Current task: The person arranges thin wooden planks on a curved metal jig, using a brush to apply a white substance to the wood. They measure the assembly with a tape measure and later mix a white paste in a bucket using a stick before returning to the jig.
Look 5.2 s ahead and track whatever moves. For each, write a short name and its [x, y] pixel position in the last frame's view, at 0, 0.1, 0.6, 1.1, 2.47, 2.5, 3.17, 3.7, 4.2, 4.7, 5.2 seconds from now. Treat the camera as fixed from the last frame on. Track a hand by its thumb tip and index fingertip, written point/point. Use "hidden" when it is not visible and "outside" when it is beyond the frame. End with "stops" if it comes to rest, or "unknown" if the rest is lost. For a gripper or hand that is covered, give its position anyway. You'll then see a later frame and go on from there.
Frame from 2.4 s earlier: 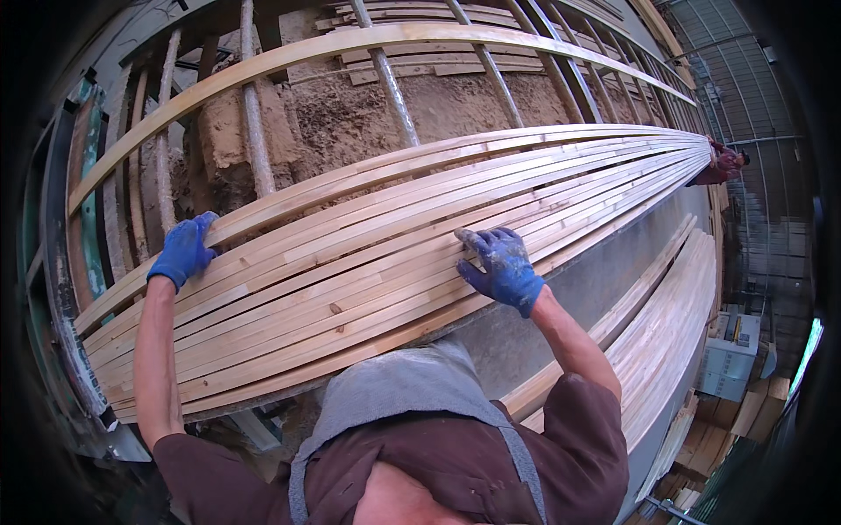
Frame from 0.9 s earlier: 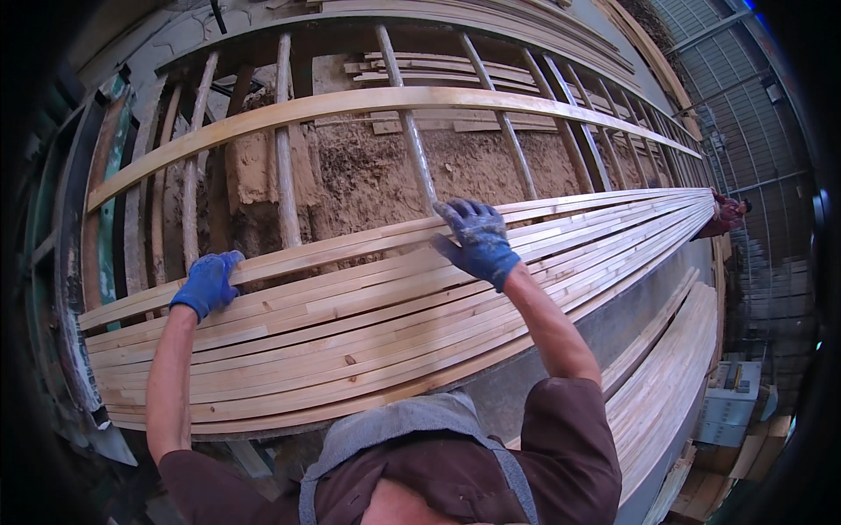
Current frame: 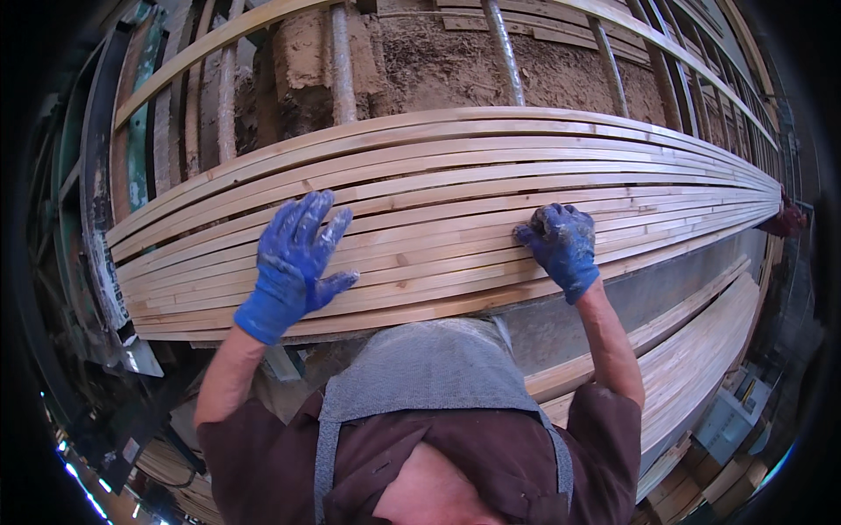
bundle of long thin wooden planks: [427, 217] [426, 217] [445, 158] [664, 184] [664, 184] [664, 184] [669, 199] [454, 164] [414, 151] [414, 209] [402, 219]
single long thin wooden plank: [420, 312] [420, 312] [420, 312] [420, 312] [615, 288] [617, 287] [596, 223] [470, 270] [454, 278] [451, 299] [453, 302]
left hand: [355, 269]/[344, 210] [359, 269]/[341, 215] [350, 210]/[340, 173] [346, 228]/[331, 192] [399, 369]/[398, 335] [399, 367]/[397, 333] [351, 283]/[344, 267] [395, 285]/[387, 283] [407, 301]/[397, 287] [417, 306]/[369, 293] [413, 292]/[363, 272]
right hand: [523, 229]/[539, 227] [522, 228]/[541, 227] [522, 200]/[536, 199] [466, 264]/[482, 236] [544, 327]/[548, 298] [546, 325]/[551, 299] [545, 267]/[550, 251] [559, 267]/[561, 258] [496, 70]/[500, 75] [495, 132]/[512, 119] [471, 142]/[460, 140]

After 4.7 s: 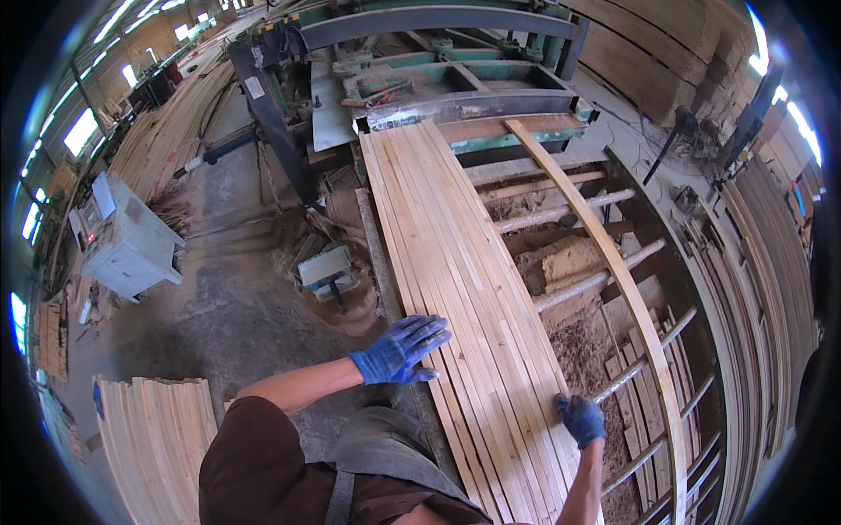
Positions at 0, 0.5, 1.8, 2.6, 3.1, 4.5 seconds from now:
bundle of long thin wooden planks: [497, 361] [486, 357] [457, 302] [473, 283] [488, 293] [489, 293]
single long thin wooden plank: [440, 400] [436, 408] [401, 319] [417, 300] [433, 307] [431, 305]
left hand: [441, 372]/[452, 334] [451, 367]/[461, 330] [370, 176]/[369, 186] [369, 176]/[368, 200] [379, 169]/[378, 197] [264, 411]/[270, 422]
right hand: [561, 397]/[571, 408] [551, 383]/[545, 380] [502, 254]/[499, 261] [520, 263]/[517, 266] [526, 257]/[527, 260] [321, 273]/[325, 266]

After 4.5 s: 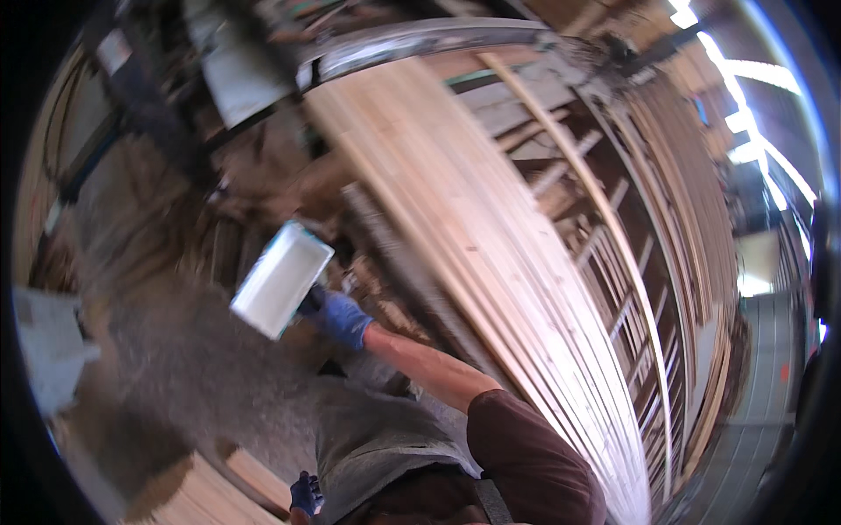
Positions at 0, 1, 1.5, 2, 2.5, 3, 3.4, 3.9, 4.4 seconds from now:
teal glue roller with open hopper: [281, 280] [519, 136] [448, 69] [552, 204] [424, 49] [462, 106] [445, 100] [425, 119] [427, 141]
left hand: [302, 470]/[313, 475] [311, 378]/[320, 380] [305, 157]/[328, 155] [367, 136]/[386, 145] [375, 130]/[395, 141] [377, 127]/[397, 138] [366, 130]/[379, 137] [307, 139]/[356, 131] [308, 133]/[348, 123]
right hand: [308, 307]/[305, 293] [530, 161]/[527, 171] [465, 95]/[467, 109] [574, 230]/[570, 235] [437, 71]/[444, 91] [486, 131]/[488, 141] [465, 124]/[472, 148] [451, 144]/[462, 164] [452, 167]/[461, 194]

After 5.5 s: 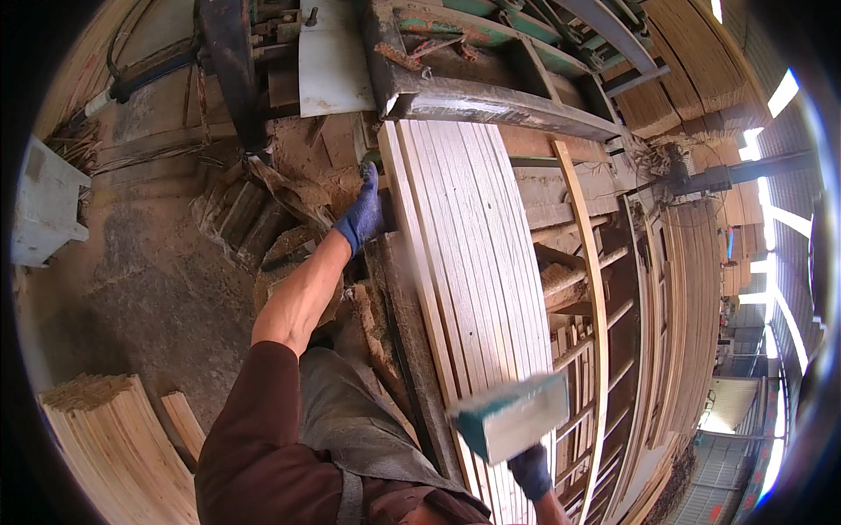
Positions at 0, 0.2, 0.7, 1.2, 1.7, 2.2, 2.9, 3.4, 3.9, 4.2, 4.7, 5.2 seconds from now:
teal glue roller with open hopper: [513, 416] [498, 276] [520, 237] [560, 473] [561, 501] outside outside outside outside outside outside outside
left hand: [371, 163]/[409, 178] [378, 166]/[415, 180] [390, 361]/[401, 349] outside outside outside outside outside outside outside outside outside
right hand: [512, 441]/[507, 444] [500, 307]/[496, 315] [516, 275]/[514, 276] [552, 489]/[558, 474] [552, 512]/[552, 505] outside outside outside outside outside outside outside

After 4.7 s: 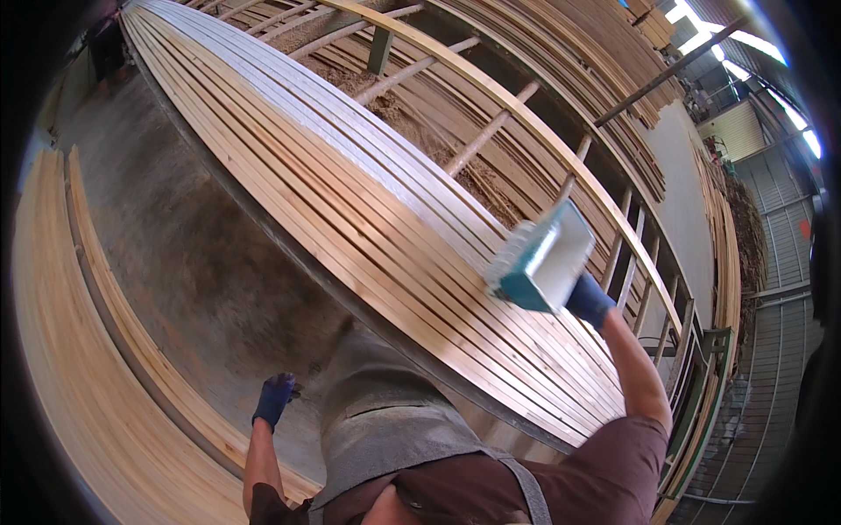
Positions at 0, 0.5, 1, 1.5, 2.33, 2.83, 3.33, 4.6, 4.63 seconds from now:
teal glue roller with open hopper: [544, 260] [538, 252] [639, 395] [632, 380] [669, 435] [644, 402] [658, 425] [576, 444] [581, 447]
left hand: [291, 377]/[295, 379] [384, 458]/[383, 455] [460, 470]/[459, 466] [471, 499]/[470, 499] [528, 501]/[525, 499] [514, 489]/[512, 489] [507, 498]/[508, 499] [481, 514]/[481, 509] [482, 514]/[481, 510]
right hand: [549, 285]/[546, 265] [547, 281]/[541, 271] [644, 403]/[641, 392] [632, 395]/[630, 388] [666, 445]/[666, 442] [644, 415]/[642, 409] [662, 430]/[660, 423] [595, 433]/[591, 426] [599, 437]/[595, 430]

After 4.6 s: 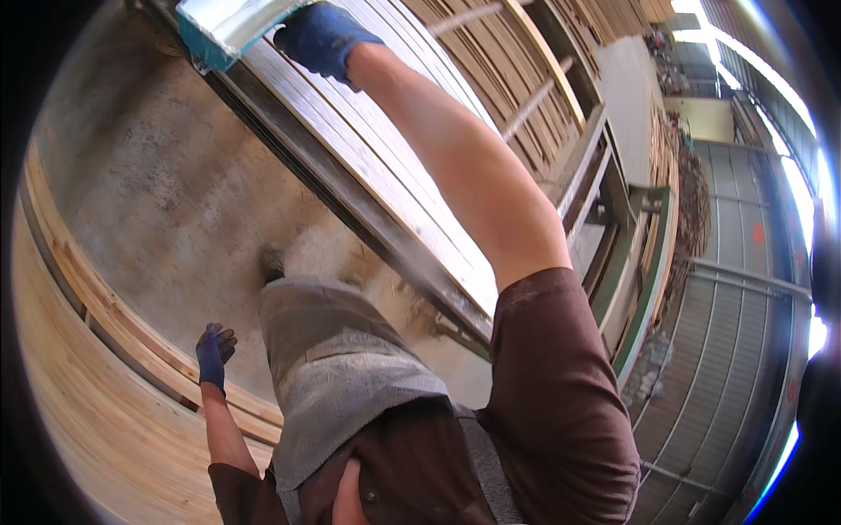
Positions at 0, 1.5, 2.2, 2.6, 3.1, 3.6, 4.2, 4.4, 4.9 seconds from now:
teal glue roller with open hopper: [234, 24] [548, 236] [401, 43] hidden hidden hidden [352, 153] [368, 128] hidden
left hand: [213, 324]/[223, 324] [274, 347]/[278, 349] [166, 251]/[173, 255] [121, 141]/[131, 141] [74, 141]/[79, 139] [73, 89]/[75, 95] [106, 74]/[109, 84] [99, 76]/[100, 89] [72, 98]/[75, 106]
right hand: [301, 44]/[304, 47] [553, 251]/[546, 239] [416, 74]/[409, 72] unknown

